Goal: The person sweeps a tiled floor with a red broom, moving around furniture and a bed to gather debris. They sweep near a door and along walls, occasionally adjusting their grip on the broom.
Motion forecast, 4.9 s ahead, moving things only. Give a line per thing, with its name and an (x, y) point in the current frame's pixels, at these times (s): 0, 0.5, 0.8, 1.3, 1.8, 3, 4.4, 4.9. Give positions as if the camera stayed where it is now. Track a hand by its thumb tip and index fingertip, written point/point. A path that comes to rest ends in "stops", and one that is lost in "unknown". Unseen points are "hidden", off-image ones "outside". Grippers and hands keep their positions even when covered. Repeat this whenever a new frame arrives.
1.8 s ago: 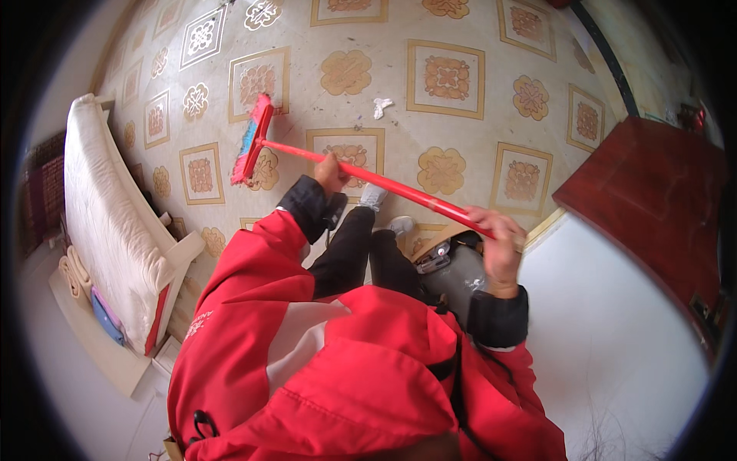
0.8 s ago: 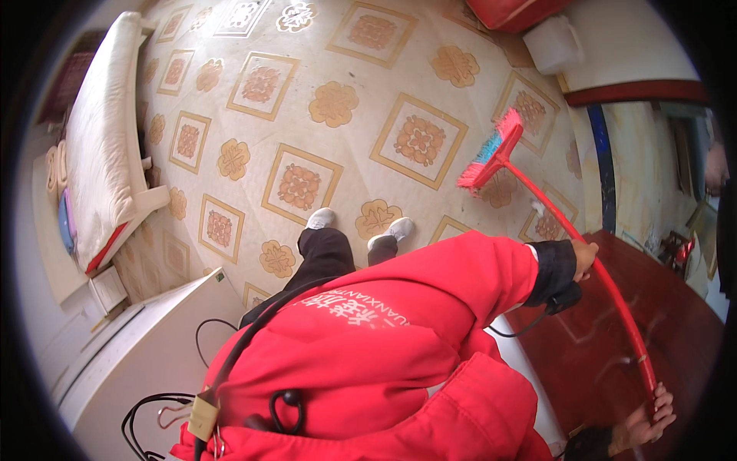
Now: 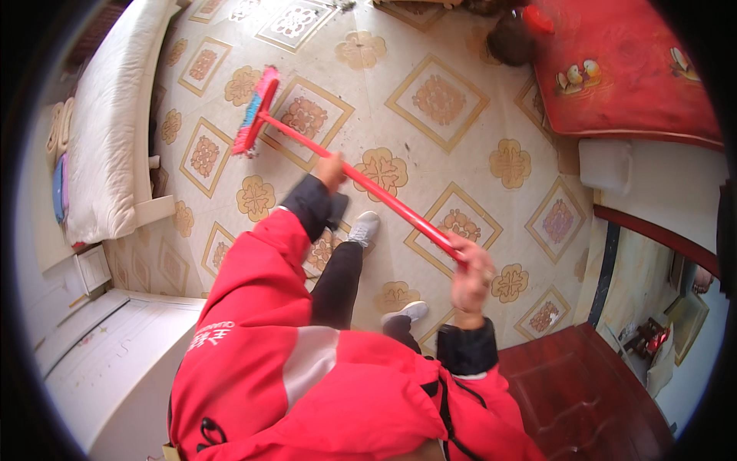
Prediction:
red broom with pink and blue bristles: (351, 173) (431, 217) (553, 311) (579, 352) (603, 336) (97, 220) (146, 258) (188, 256)
left hand: (340, 152)/(341, 160) (426, 206)/(421, 215) (563, 329)/(557, 330) (592, 328)/(585, 334) (278, 252)/(285, 257) (177, 184)/(203, 178) (154, 247)/(157, 247) (193, 254)/(197, 254)
right hand: (478, 253)/(464, 261) (544, 321)/(535, 330) (611, 430)/(603, 436) (616, 431)/(606, 434) (659, 345)/(645, 349) (52, 156)/(63, 164) (151, 259)/(152, 251) (193, 280)/(201, 270)

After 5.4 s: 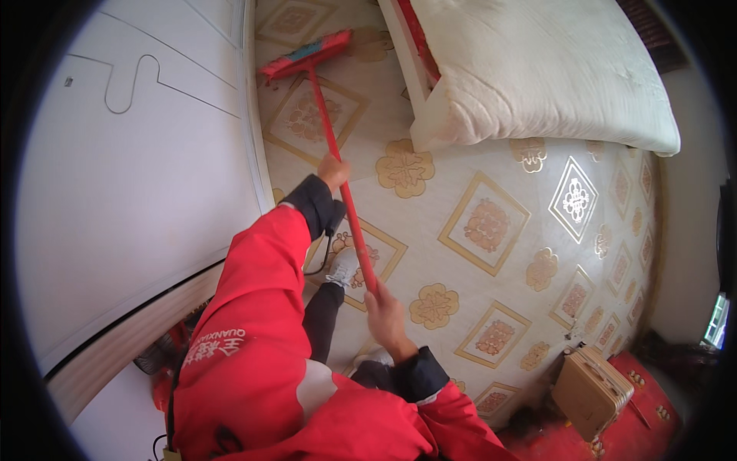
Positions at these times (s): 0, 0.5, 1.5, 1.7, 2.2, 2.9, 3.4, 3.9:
red broom with pink and blue bristles: (340, 173) (326, 104) (329, 171) (351, 240) (432, 385) (442, 420) (431, 383) (468, 368)
left hand: (345, 162)/(342, 166) (336, 118)/(327, 116) (340, 168)/(338, 177) (357, 233)/(357, 239) (433, 398)/(431, 403) (437, 436)/(432, 438) (421, 379)/(415, 381) (463, 378)/(458, 378)
right hand: (372, 293)/(375, 279) (339, 183)/(341, 174) (373, 288)/(379, 267) (409, 376)/(412, 360) outside outside outside (394, 460)/(400, 454)

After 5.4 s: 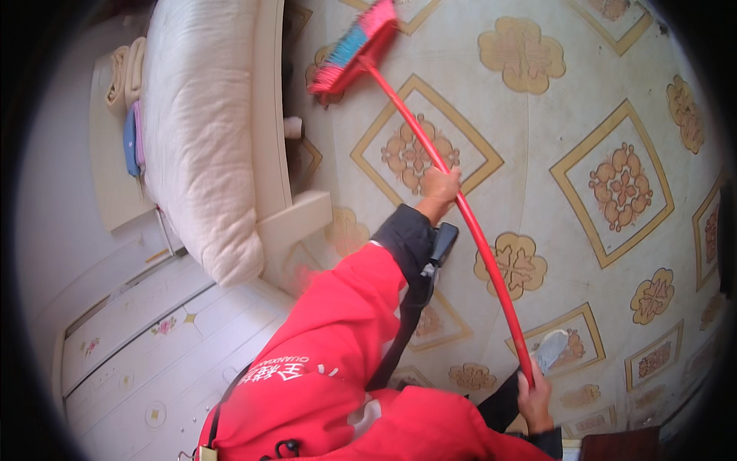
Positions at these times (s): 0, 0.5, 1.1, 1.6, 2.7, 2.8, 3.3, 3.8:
red broom with pink and blue bristles: (451, 187) (410, 246) (474, 270) (444, 265) (641, 442) outside hidden hidden
left hand: (455, 171)/(454, 180) (399, 221)/(399, 225) (495, 289)/(494, 299) (452, 263)/(456, 272) (642, 430)/(635, 435) (632, 453)/(623, 459) (631, 450)/(626, 451) unknown
right hand: (524, 377)/(531, 356) (514, 388)/(517, 371) (549, 431)/(553, 420) (525, 422)/(532, 407) unknown

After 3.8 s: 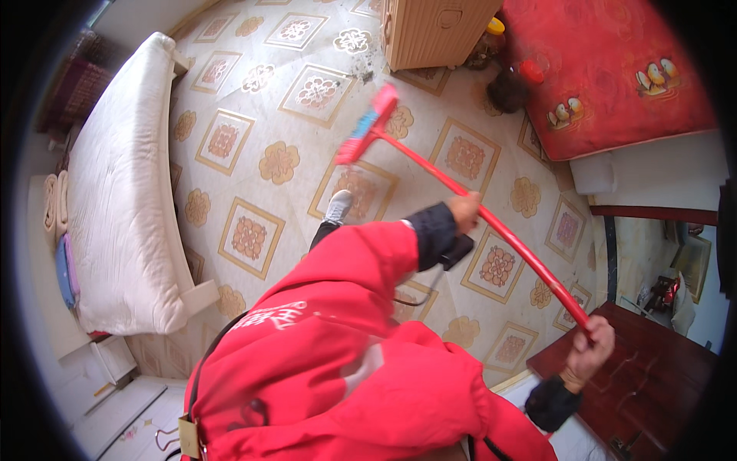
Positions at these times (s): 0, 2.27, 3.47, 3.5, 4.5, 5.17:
red broom with pink and blue bristles: (470, 199) (556, 250) (344, 173) (364, 177) (291, 92) (293, 63)
left hand: (476, 196)/(474, 206) (576, 272)/(573, 283) (360, 196)/(355, 197) (381, 204)/(377, 202) (313, 105)/(314, 111) (322, 81)/(320, 87)
right hand: (607, 329)/(597, 337) (645, 415)/(639, 411) (463, 188)/(455, 191) (489, 204)/(484, 203) (398, 75)/(397, 87) (350, 3)/(341, 17)

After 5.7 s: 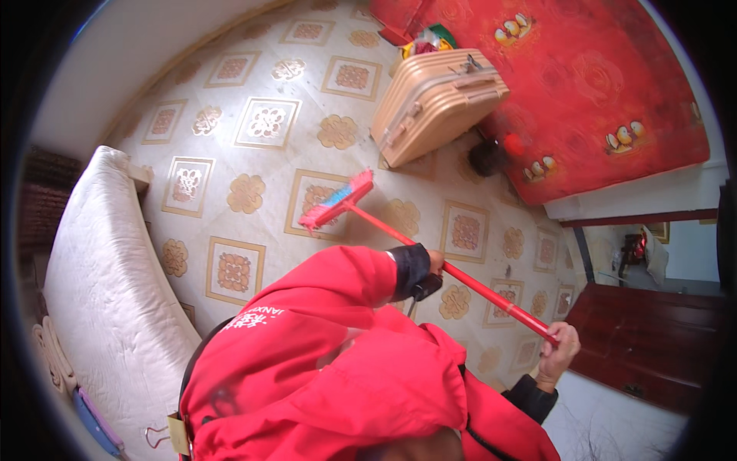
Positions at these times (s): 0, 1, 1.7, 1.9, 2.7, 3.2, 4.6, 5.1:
red broom with pink and blue bristles: (438, 263) (265, 79) (310, 29) (311, 43) (328, 107) (358, 223) (317, 170) (257, 125)
left hand: (443, 256)/(443, 262) (258, 112)/(256, 105) (314, 56)/(311, 54) (314, 62)/(312, 60) (329, 134)/(330, 133) (358, 256)/(360, 255) (334, 197)/(334, 194) (259, 135)/(258, 132)
right hand: (571, 328)/(560, 338) (290, 26)/(287, 44) outside/(346, 7) (331, 28)/(326, 38) (369, 134)/(351, 147) (410, 363)/(389, 371) (446, 251)/(427, 265) (307, 151)/(298, 155)

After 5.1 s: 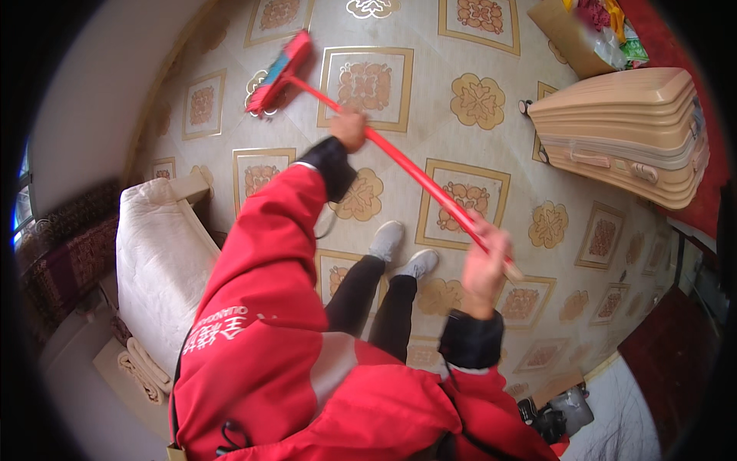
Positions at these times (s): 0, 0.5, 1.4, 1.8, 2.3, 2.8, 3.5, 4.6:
red broom with pink and blue bristles: (374, 137) (536, 317) (624, 371) (631, 350) (660, 350) (668, 347) (666, 353) (682, 350)
left hand: (370, 132)/(367, 126) (533, 337)/(534, 334) (607, 349)/(607, 348) (608, 325)/(606, 323) (643, 334)/(642, 333) (656, 333)/(656, 332) (655, 339)/(653, 338) (671, 343)/(670, 341)
right hand: (504, 243)/(488, 246) outside (630, 446)/(622, 449) (655, 398)/(647, 404) (670, 406)/(664, 410) (678, 392)/(673, 397) (683, 385)/(678, 389) unknown

